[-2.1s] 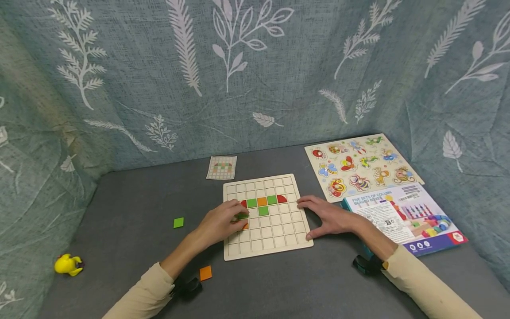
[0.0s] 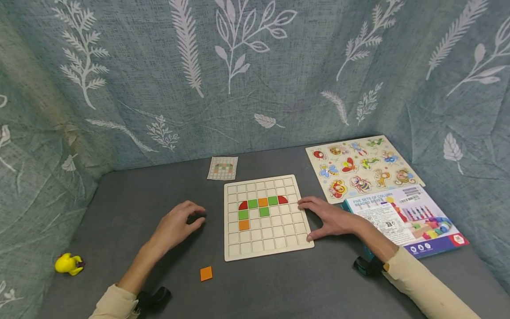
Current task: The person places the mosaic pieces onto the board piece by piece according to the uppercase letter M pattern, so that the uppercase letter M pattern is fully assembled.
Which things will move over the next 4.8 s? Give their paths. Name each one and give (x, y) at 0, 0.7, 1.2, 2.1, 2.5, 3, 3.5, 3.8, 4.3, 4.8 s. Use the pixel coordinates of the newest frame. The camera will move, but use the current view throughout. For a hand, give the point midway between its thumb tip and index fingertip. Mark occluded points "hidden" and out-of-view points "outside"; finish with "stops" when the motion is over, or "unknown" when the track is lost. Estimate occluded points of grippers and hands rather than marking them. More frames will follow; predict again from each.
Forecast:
green square mosaic tile: (179, 223) (179, 223) (177, 224) (184, 223) (187, 222) (195, 220) (206, 218) (213, 217) (223, 214) (231, 212)
left hand: (197, 215) (179, 221) (172, 224) (178, 223) (181, 222) (189, 220) (199, 218) (206, 217) (217, 215) (225, 213)

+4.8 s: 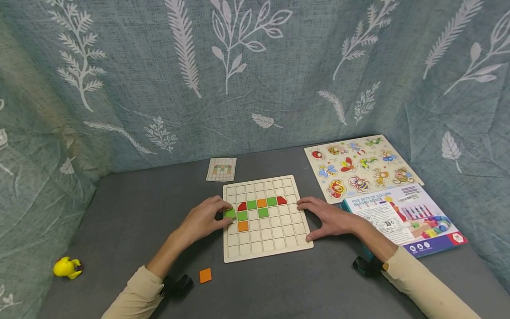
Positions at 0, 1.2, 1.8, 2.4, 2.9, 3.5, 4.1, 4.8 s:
green square mosaic tile: (230, 214) (251, 211) (260, 208) (268, 206) (279, 206) (283, 206) stops
left hand: (224, 214) (243, 211) (252, 209) (260, 207) (271, 206) (275, 206) stops

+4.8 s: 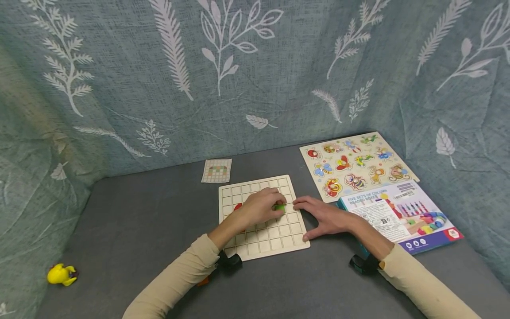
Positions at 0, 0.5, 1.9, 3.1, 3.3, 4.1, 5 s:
left hand: (273, 207) (262, 216) (208, 246) (201, 259) (202, 262) (197, 276) (196, 274)

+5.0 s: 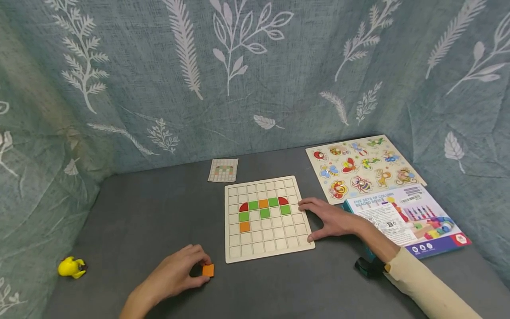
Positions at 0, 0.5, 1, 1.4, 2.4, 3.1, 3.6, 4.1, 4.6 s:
orange square mosaic tile: (208, 270) (211, 262) (217, 258) (220, 253) (231, 245) (242, 239) (255, 233) (265, 226) (280, 219)
left hand: (202, 270) (205, 263) (211, 259) (214, 253) (224, 245) (236, 238) (248, 234) (258, 227) (272, 220)

